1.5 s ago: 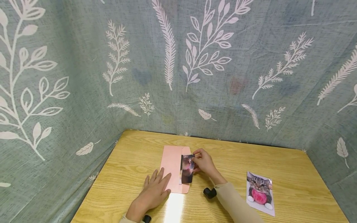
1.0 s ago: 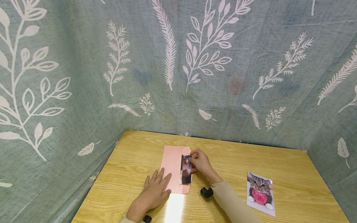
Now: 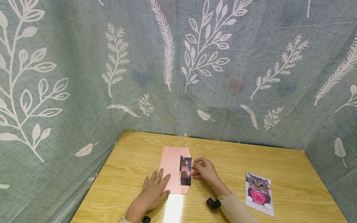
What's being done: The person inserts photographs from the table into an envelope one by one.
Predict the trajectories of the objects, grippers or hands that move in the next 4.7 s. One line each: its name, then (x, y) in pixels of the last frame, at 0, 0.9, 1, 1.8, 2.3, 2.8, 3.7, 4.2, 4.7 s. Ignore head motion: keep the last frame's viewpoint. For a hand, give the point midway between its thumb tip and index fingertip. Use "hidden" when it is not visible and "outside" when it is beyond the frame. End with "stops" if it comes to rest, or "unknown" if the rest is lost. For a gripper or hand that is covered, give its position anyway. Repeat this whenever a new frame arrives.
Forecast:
right hand: (190, 163) (188, 164) (187, 164) (183, 163) (182, 164) (181, 163) (180, 166) (189, 165) (206, 163)

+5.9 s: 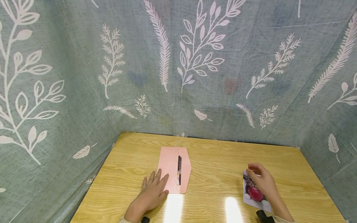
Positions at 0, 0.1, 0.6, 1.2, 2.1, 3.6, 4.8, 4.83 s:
cat photograph: (255, 191) (255, 191) (255, 191) (256, 191) (256, 188) (233, 173) (205, 163) (205, 162)
right hand: (244, 168) (247, 169) (257, 177) (260, 181) (269, 178) (244, 162) (215, 151) (214, 151)

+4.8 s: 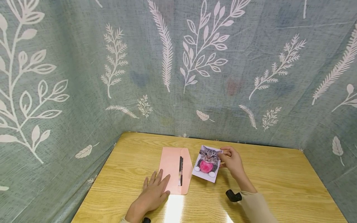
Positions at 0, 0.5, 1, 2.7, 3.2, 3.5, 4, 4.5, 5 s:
cat photograph: (208, 164) (200, 163) (197, 164) (189, 168) (187, 170) stops
right hand: (216, 152) (208, 151) (204, 152) (193, 155) (189, 157) (187, 157) (184, 158) (186, 157) (189, 162)

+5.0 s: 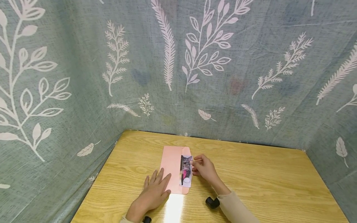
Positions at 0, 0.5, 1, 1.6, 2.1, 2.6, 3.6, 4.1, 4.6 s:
cat photograph: (186, 171) (187, 171) (187, 171) (185, 171) (184, 171) (184, 171) (182, 169) (181, 169) (178, 170)
right hand: (190, 162) (191, 165) (190, 165) (187, 164) (185, 164) (184, 164) (181, 162) (180, 162) (178, 163)

